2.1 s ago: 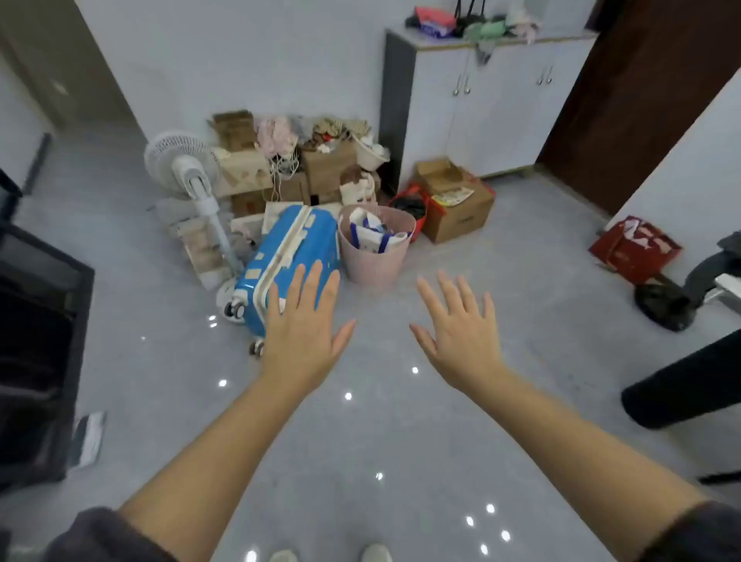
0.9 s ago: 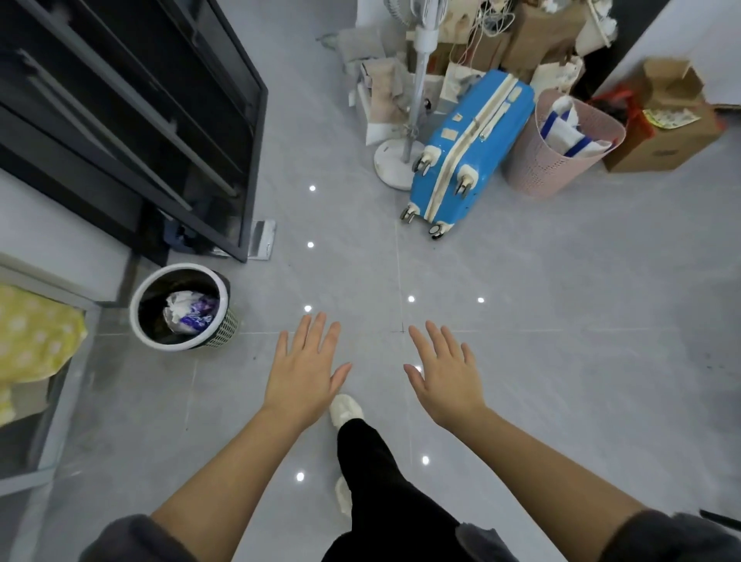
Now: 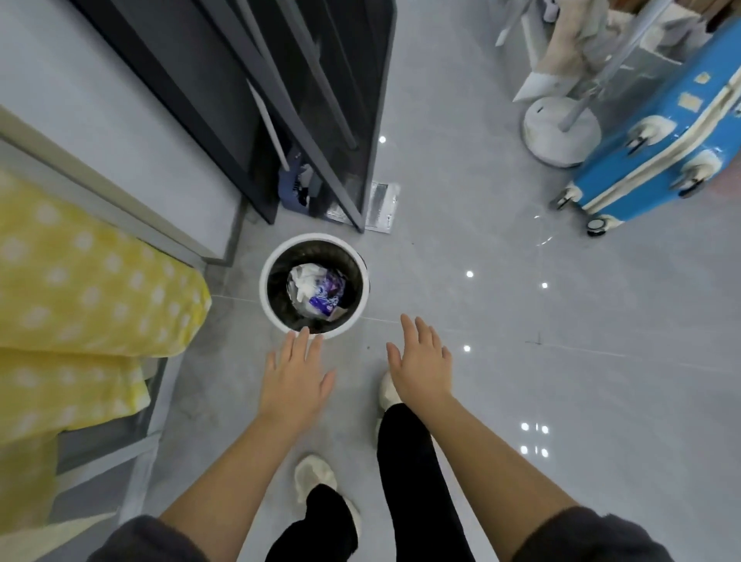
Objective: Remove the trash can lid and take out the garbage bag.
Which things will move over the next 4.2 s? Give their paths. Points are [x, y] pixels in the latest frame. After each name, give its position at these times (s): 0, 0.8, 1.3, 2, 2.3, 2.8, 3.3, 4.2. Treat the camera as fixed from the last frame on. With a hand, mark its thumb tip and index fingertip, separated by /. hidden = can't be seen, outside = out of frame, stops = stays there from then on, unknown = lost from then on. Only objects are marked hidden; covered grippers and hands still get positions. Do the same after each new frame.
white plastic trash can ring lid: [314, 286] [314, 291] [306, 287] [407, 292] [426, 310] [422, 312] stops
left hand: [333, 366]/[317, 332] [279, 292]/[260, 277] [258, 291]/[256, 278] [366, 284]/[364, 281] [391, 303]/[385, 296] [389, 317]/[393, 316] [368, 322]/[369, 313] [325, 338]/[328, 334]
right hand: [392, 343]/[406, 316] [362, 287]/[366, 282] [360, 287]/[362, 284] [448, 295]/[458, 292] [463, 316]/[472, 312] [452, 323]/[466, 319] [390, 308]/[390, 300] [354, 306]/[353, 304]

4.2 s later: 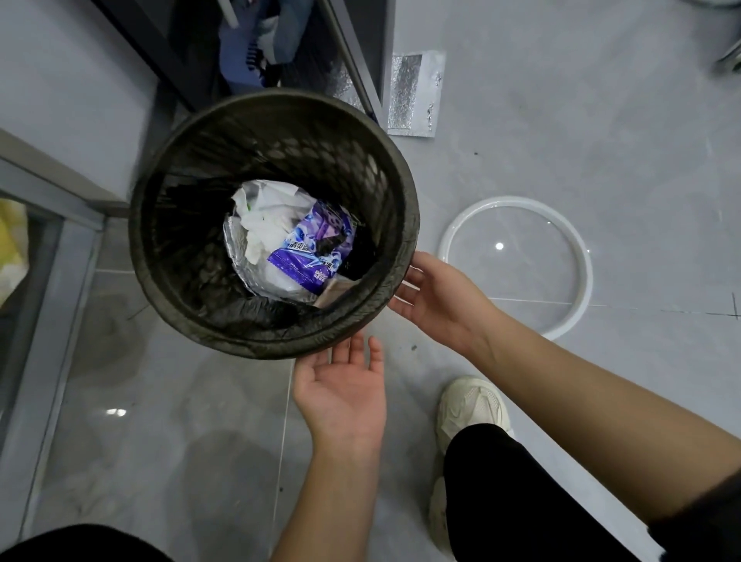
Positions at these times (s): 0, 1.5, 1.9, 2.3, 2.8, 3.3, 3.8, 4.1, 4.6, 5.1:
black garbage bag with trash: [278, 229] [273, 221] [268, 220] [263, 217] [257, 211] [267, 215] [278, 242] [268, 248] [282, 247] [278, 244]
left hand: [326, 336]/[333, 326] [289, 350]/[297, 335] [284, 333]/[306, 329] [295, 329]/[301, 336] [194, 309]/[180, 325] [131, 296]/[130, 278] [122, 268]/[139, 259] [75, 243]/[110, 227] [37, 174]/[50, 190] [80, 152]/[54, 160]
right hand: [393, 254]/[389, 251] [397, 256]/[398, 258] [359, 303]/[362, 302] [352, 310]/[352, 317] [399, 233]/[420, 242] [430, 200]/[419, 181] [386, 169]/[385, 181] [415, 159]/[411, 137] [420, 123]/[415, 137] [359, 111]/[380, 124]

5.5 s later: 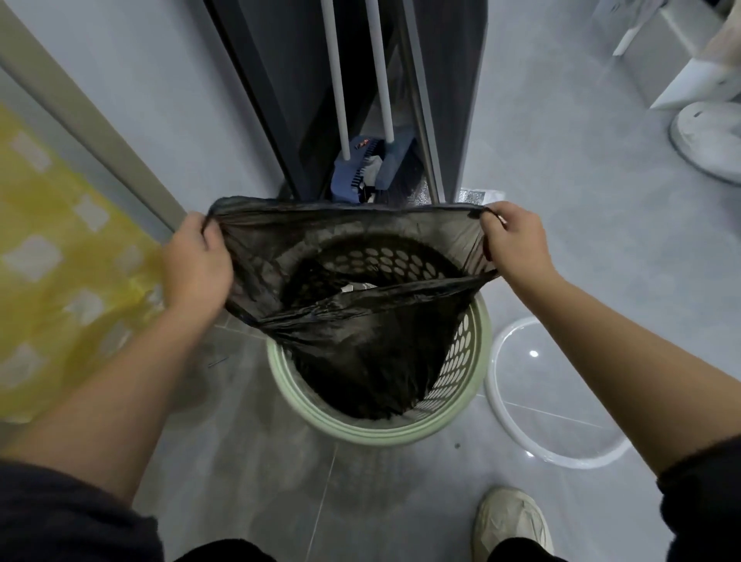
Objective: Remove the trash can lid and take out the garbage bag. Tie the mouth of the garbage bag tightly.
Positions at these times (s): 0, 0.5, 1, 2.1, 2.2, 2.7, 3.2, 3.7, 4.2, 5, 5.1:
white plastic trash can ring lid: [562, 390] [562, 390] [562, 390] [562, 390] [562, 390] [562, 390] [562, 390] [562, 390] [546, 383] [591, 339] [579, 309]
black garbage bag with trash: [361, 311] [372, 352] [381, 348] [366, 353] [363, 349] [405, 293] outside [701, 443] [651, 437] [669, 425] [678, 425]
left hand: [208, 222]/[217, 227] [272, 383]/[252, 337] [331, 290]/[340, 285] [288, 313]/[281, 306] [287, 312]/[282, 309] [298, 268]/[287, 268] [571, 244]/[584, 288] [586, 370]/[588, 385] [508, 380]/[489, 368] [553, 322]/[545, 311] [550, 298]/[537, 277]
right hand: [486, 216]/[471, 223] [479, 311]/[492, 313] [422, 274]/[411, 288] [354, 267]/[359, 299] [351, 254]/[355, 285] [494, 53]/[472, 113] outside outside/[729, 358] [676, 346]/[644, 357] outside/[720, 356] outside/[726, 349]

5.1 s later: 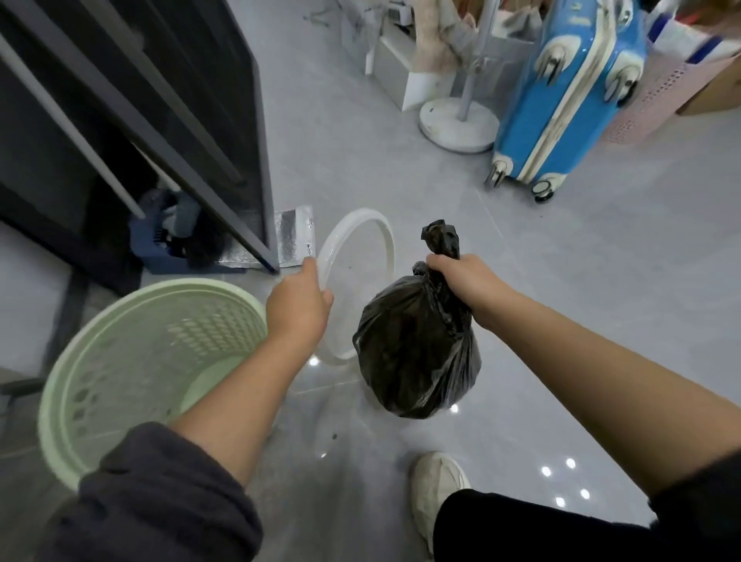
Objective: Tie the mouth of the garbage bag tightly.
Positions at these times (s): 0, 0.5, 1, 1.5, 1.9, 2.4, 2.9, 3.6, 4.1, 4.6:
white plastic trash can ring lid: [353, 285] [192, 303] [179, 381] [159, 363] [137, 368] stops
black garbage bag with trash: [417, 342] [354, 368] [313, 381] [293, 389] [310, 371] [343, 355] [347, 354] [342, 387] [385, 391] [391, 391]
left hand: [323, 285]/[309, 273] [85, 334]/[87, 336] [46, 447]/[53, 458] [42, 424]/[48, 441] [245, 342]/[239, 321] [310, 319]/[324, 321] [328, 309]/[335, 315] [331, 323]/[337, 320] [373, 363]/[370, 332] [376, 346]/[379, 360]
right hand: [425, 260]/[424, 279] [355, 256]/[360, 273] [278, 289]/[287, 307] [281, 290]/[298, 312] [324, 277]/[315, 291] [359, 279]/[356, 301] [357, 285]/[356, 313] [341, 323]/[339, 344] [371, 303]/[383, 327] [396, 291]/[407, 279]

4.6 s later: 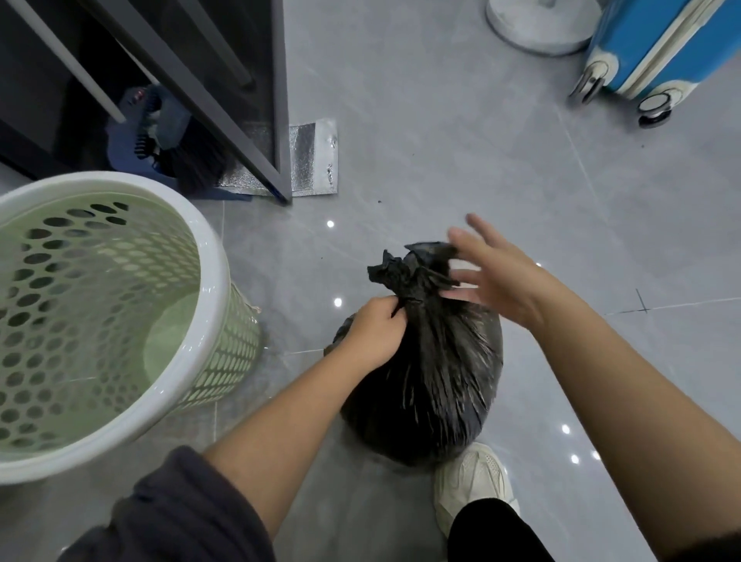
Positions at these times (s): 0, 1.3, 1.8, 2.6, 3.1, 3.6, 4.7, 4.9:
black garbage bag with trash: [423, 369] [371, 404] [411, 395] [418, 384] [413, 370] [385, 347] [401, 355] [401, 368]
left hand: [406, 306]/[409, 325] [381, 279]/[385, 285] [359, 337]/[426, 286] [366, 364]/[410, 302] [394, 321]/[346, 328] [364, 291]/[345, 324] [367, 289]/[351, 320] [359, 278]/[352, 306]
right hand: [445, 232]/[460, 216] [382, 299]/[362, 317] [369, 350]/[372, 356] [378, 336]/[397, 359] [381, 332]/[391, 328] [372, 316]/[390, 297] [380, 321]/[393, 312] [367, 309]/[372, 298]

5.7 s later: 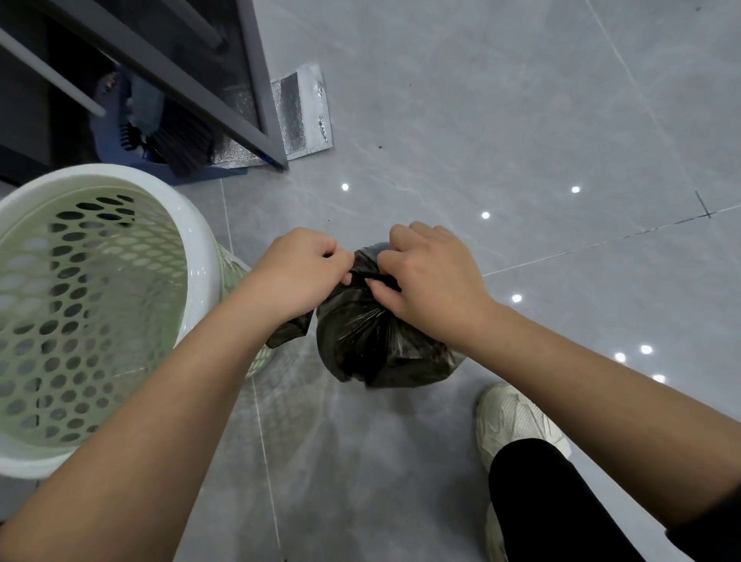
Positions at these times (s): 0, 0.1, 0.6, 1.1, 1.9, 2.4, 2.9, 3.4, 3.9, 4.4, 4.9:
black garbage bag with trash: [388, 322] [388, 321] [376, 333] [358, 313] [389, 330] [386, 301] [423, 276] [397, 312] [370, 270] [396, 293] [430, 293]
left hand: [347, 250]/[348, 278] [346, 250]/[345, 281] [346, 254]/[337, 287] [336, 240]/[327, 274] [341, 241]/[333, 274] [343, 263]/[334, 297] [350, 269]/[338, 295] [337, 251]/[337, 278] [371, 303]/[379, 327] [406, 334]/[400, 350] [395, 236]/[406, 228]
right hand: [373, 280]/[397, 278] [366, 281]/[389, 278] [359, 291]/[383, 284] [375, 274]/[385, 273] [363, 268]/[359, 255] [378, 263]/[377, 258] [395, 265]/[412, 274] [368, 270]/[393, 269] [383, 259]/[383, 268] [401, 262]/[409, 272] [458, 286]/[447, 290]

